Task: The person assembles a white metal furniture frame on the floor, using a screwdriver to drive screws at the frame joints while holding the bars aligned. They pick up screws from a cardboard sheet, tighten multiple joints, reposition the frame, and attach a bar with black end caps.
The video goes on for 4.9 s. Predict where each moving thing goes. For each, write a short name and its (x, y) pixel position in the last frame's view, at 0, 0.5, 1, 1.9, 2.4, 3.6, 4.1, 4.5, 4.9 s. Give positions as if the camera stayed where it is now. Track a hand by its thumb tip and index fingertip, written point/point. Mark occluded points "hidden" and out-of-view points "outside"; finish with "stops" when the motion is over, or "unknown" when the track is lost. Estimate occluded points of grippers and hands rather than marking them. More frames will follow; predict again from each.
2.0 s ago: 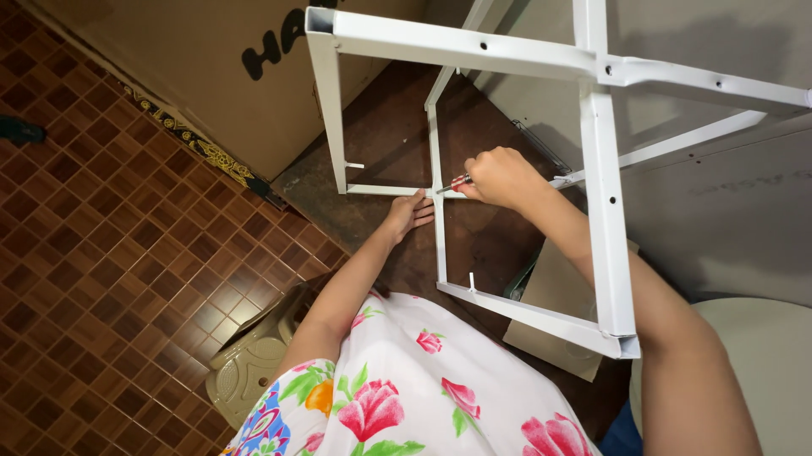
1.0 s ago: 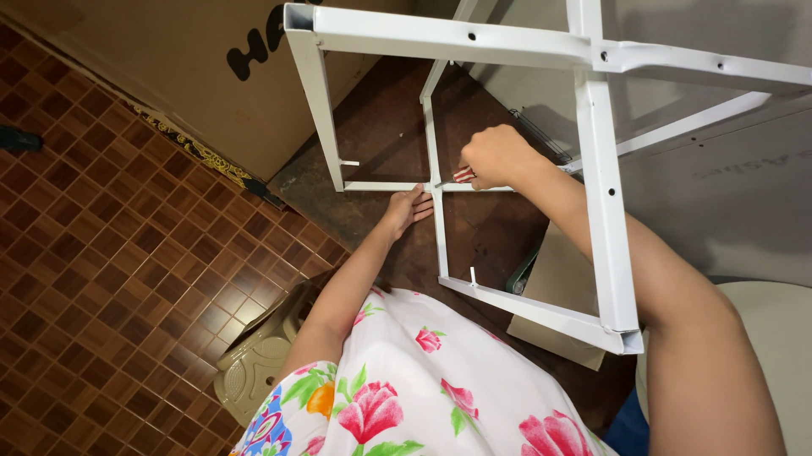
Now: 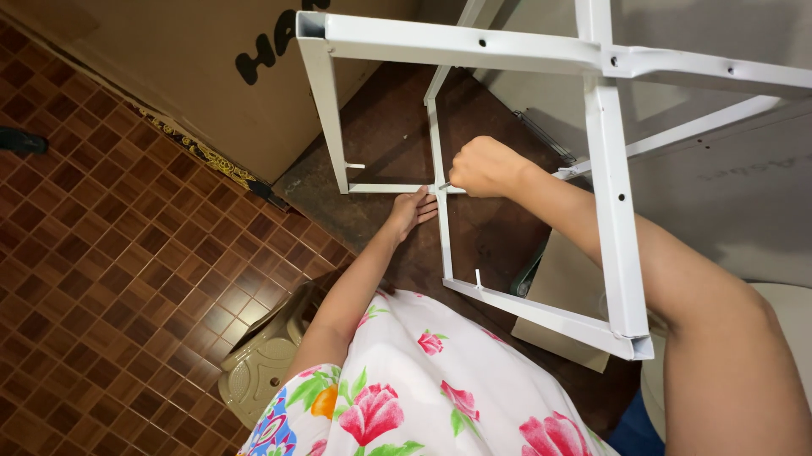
red and white screwdriver: (452, 184) (466, 183) (474, 179) (477, 178) (463, 176) (468, 177) (453, 180) (465, 178) (445, 183)
left hand: (424, 186)/(434, 194) (442, 201)/(439, 193) stops
right hand: (473, 180)/(478, 182) (480, 186)/(482, 177) (478, 179)/(499, 181) (473, 177)/(484, 169) (472, 180)/(482, 171) (473, 177)/(499, 168) (464, 182)/(473, 173) (461, 175)/(479, 178) (452, 177)/(451, 163)

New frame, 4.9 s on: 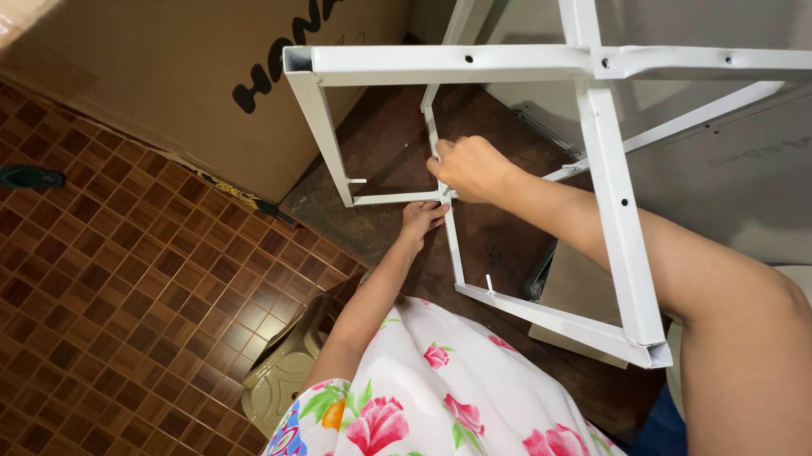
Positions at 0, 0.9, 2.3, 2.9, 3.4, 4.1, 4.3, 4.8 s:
red and white screwdriver: (449, 189) (471, 173) (473, 186) (471, 184) (468, 179) (471, 180) (474, 177) (476, 174)
right hand: (456, 182)/(454, 168) (469, 163)/(479, 143) (481, 183)/(492, 165) (478, 181)/(487, 161) (465, 178)/(482, 158) (473, 173)/(489, 158) (480, 173)/(492, 154) (484, 171)/(493, 151)

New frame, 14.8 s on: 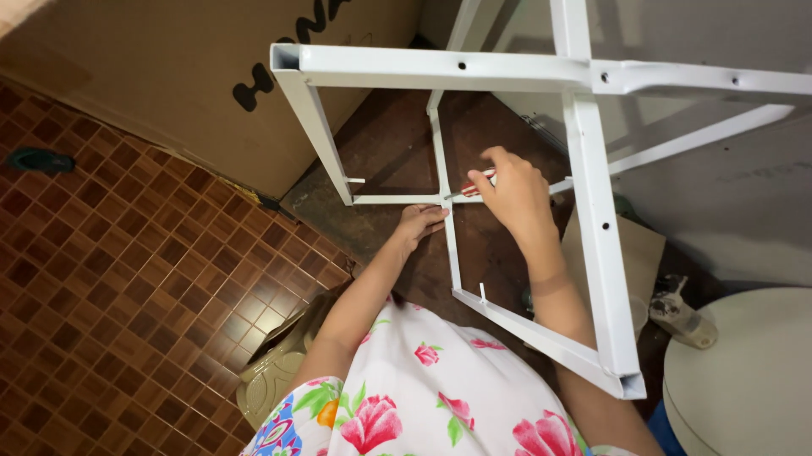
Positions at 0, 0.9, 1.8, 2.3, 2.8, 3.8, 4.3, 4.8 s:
right hand: (466, 176)/(481, 153) (469, 178)/(471, 161) (471, 183)/(471, 159) (476, 182)/(483, 158) (478, 181)/(481, 154) (481, 173)/(490, 152) stops

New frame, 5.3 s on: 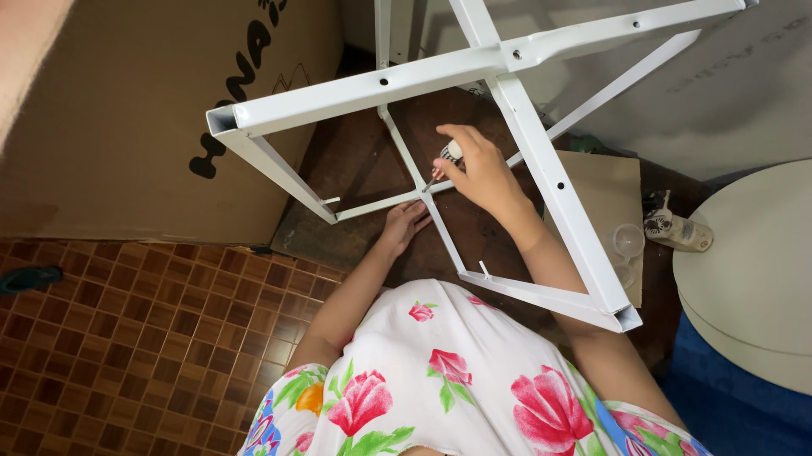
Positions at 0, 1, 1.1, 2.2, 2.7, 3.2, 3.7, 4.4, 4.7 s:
red and white screwdriver: (443, 163) (449, 170) (450, 170) (443, 168) (438, 169) (443, 167) (456, 169) (439, 188) (436, 189)
right hand: (436, 166)/(439, 133) (444, 170)/(450, 145) (446, 170)/(451, 145) (435, 174)/(441, 153) (442, 174)/(437, 152) (432, 165)/(443, 134) (454, 163)/(462, 135) (427, 195)/(436, 190) (423, 194)/(429, 192)

